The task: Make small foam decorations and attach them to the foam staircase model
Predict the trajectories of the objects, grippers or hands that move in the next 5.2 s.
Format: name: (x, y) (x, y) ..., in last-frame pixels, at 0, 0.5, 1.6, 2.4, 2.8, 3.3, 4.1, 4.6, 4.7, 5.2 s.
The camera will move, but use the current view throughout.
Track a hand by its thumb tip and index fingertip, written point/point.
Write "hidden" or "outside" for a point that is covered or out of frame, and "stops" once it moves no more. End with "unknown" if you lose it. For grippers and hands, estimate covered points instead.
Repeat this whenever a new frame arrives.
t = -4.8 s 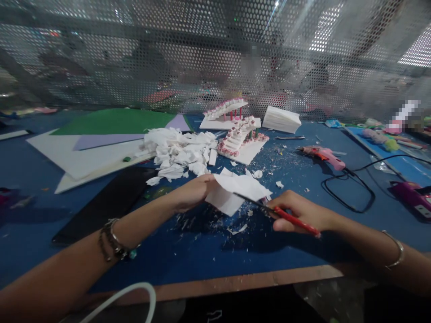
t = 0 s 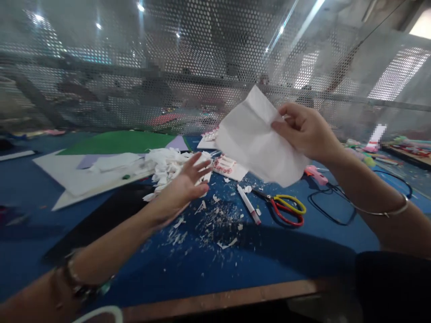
white tissue sheet: (259, 139) (238, 186) (216, 247) (219, 220) (219, 218) (221, 217) (217, 218) (214, 213) stops
left hand: (214, 183)/(206, 154) (215, 190)/(218, 190) (170, 262)/(198, 250) (191, 232)/(184, 239) (193, 233)/(207, 216) (207, 243)/(223, 223) (189, 237)/(212, 226) (194, 222)/(194, 228) (195, 218)/(191, 228) (196, 212)/(186, 225)
right hand: (272, 121)/(270, 124) (263, 168)/(257, 168) (255, 243)/(248, 240) (244, 217)/(256, 223) (242, 213)/(254, 219) (245, 211)/(254, 211) (239, 235)/(224, 219) (238, 219)/(233, 219) (236, 214)/(237, 218) (235, 206)/(244, 210)

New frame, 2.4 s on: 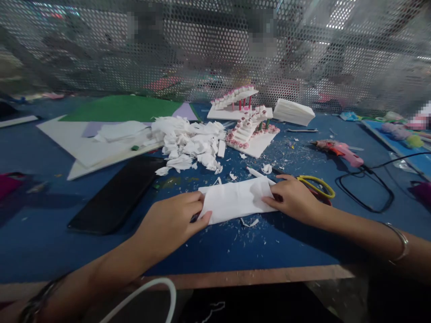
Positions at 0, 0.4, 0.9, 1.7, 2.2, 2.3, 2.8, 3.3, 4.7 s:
white tissue sheet: (238, 199) (238, 197) (239, 196) (235, 197) (233, 192) (232, 191) (234, 191) (235, 190) (243, 185)
left hand: (209, 210)/(202, 215) (212, 212)/(225, 196) (226, 221)/(242, 203) (207, 214)/(230, 204) (212, 201)/(211, 206) (213, 196)/(208, 205) (213, 190)/(203, 202) (212, 189)/(210, 189) (235, 193)/(240, 178)
right hand: (264, 197)/(277, 204) (262, 193)/(274, 200) (265, 191)/(273, 192) (259, 216)/(243, 199) (259, 201)/(252, 199) (257, 195)/(256, 198) (254, 185)/(262, 189) (254, 183)/(262, 186) (258, 188)/(256, 184)

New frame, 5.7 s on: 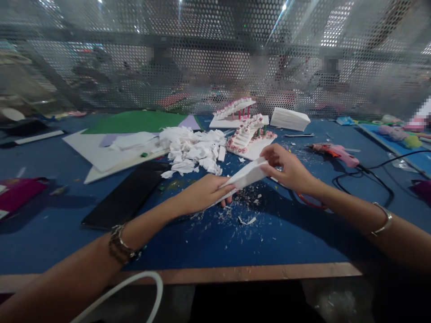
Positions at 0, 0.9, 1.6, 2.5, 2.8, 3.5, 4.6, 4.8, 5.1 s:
red and yellow scissors: (311, 201) (298, 184) (301, 163) (279, 190) (278, 190) (293, 172) (302, 171) (302, 167) (302, 167)
white tissue sheet: (244, 178) (234, 171) (230, 164) (232, 164) (235, 168) (237, 177) (245, 187) (245, 189) (249, 189)
left hand: (237, 187)/(233, 199) (236, 182)/(237, 189) (234, 174)/(240, 178) (237, 180)/(241, 184) (239, 187)/(241, 180) (227, 169)/(232, 171) (225, 176)/(233, 171) (225, 180)/(231, 172) (226, 178)/(235, 173)
right hand: (261, 167)/(261, 159) (300, 187)/(302, 182) (296, 169)/(305, 172) (273, 206)/(280, 195) (272, 206)/(280, 195) (283, 181)/(295, 177) (300, 171)/(301, 167) (284, 188)/(280, 178) (276, 222)/(267, 194)

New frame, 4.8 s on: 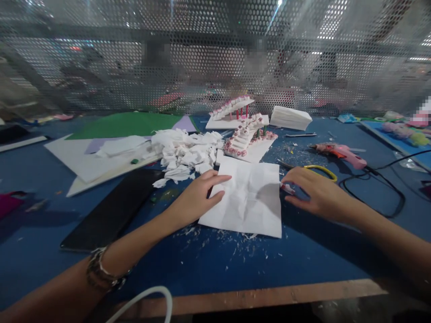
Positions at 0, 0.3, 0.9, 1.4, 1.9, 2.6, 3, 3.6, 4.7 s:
white tissue sheet: (246, 197) (251, 197) (255, 201) (254, 202) (255, 190) (264, 209) (264, 212) (262, 204) (259, 211)
left hand: (223, 189)/(230, 178) (224, 187)/(234, 180) (220, 198)/(235, 190) (227, 210)/(234, 199) (231, 196)/(225, 193) (237, 207)/(240, 199) (250, 238)/(254, 199) (248, 230)/(249, 233) (239, 210)/(243, 208)
right hand: (288, 195)/(283, 184) (282, 236)/(270, 203) (290, 224)/(266, 196) (290, 206)/(271, 205) (288, 188)/(284, 169) (292, 184)/(287, 167) (294, 197)/(285, 188) (284, 213)/(274, 211) (271, 196)/(277, 198)

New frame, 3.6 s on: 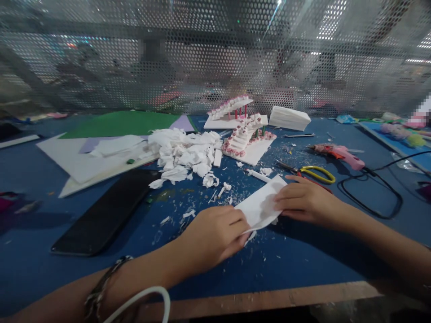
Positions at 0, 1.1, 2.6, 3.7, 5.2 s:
red and yellow scissors: (308, 175) (308, 175) (302, 177) (299, 196) (292, 202)
white tissue sheet: (261, 205) (257, 212) (253, 173) (271, 149) (274, 177)
left hand: (246, 232)/(247, 235) (237, 212)/(241, 209) (258, 186)/(259, 195) (272, 166)/(271, 182) (278, 193)/(269, 206)
right hand: (282, 215)/(273, 212) (270, 197)/(276, 199) (315, 186)/(310, 179) (290, 222)/(287, 199) (287, 224)/(288, 212)

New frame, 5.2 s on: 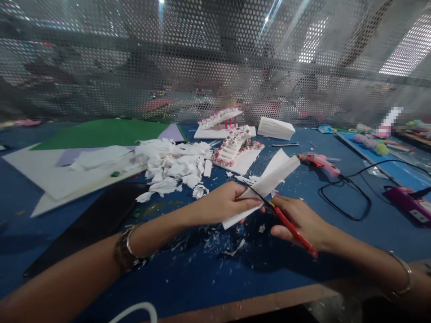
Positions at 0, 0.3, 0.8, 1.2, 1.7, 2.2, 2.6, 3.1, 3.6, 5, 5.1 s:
red and yellow scissors: (276, 211) (278, 211) (279, 212) (288, 206) (297, 195) (307, 183) (281, 206) (279, 210) (283, 209) (301, 185) (306, 180)
white tissue sheet: (259, 188) (255, 189) (259, 190) (230, 194) (255, 212) (258, 185) (254, 174) (258, 181) (259, 180) (224, 204) (220, 204)
left hand: (263, 204)/(256, 216) (263, 202)/(259, 205) (262, 205)/(264, 200) (249, 196)/(251, 176) (267, 225)/(267, 179) (261, 190)/(257, 200) (255, 181)/(255, 191) (259, 188)/(257, 197) (258, 185)/(258, 199) (233, 206)/(218, 214) (227, 204)/(219, 208)
right hand: (270, 233)/(273, 220) (268, 222)/(282, 224) (265, 221)/(286, 227) (284, 195)/(286, 218) (270, 219)/(282, 207) (291, 195)/(293, 195) (270, 239)/(270, 201) (270, 233)/(271, 212) (275, 222)/(286, 218) (288, 193)/(301, 198) (288, 192)/(307, 190)

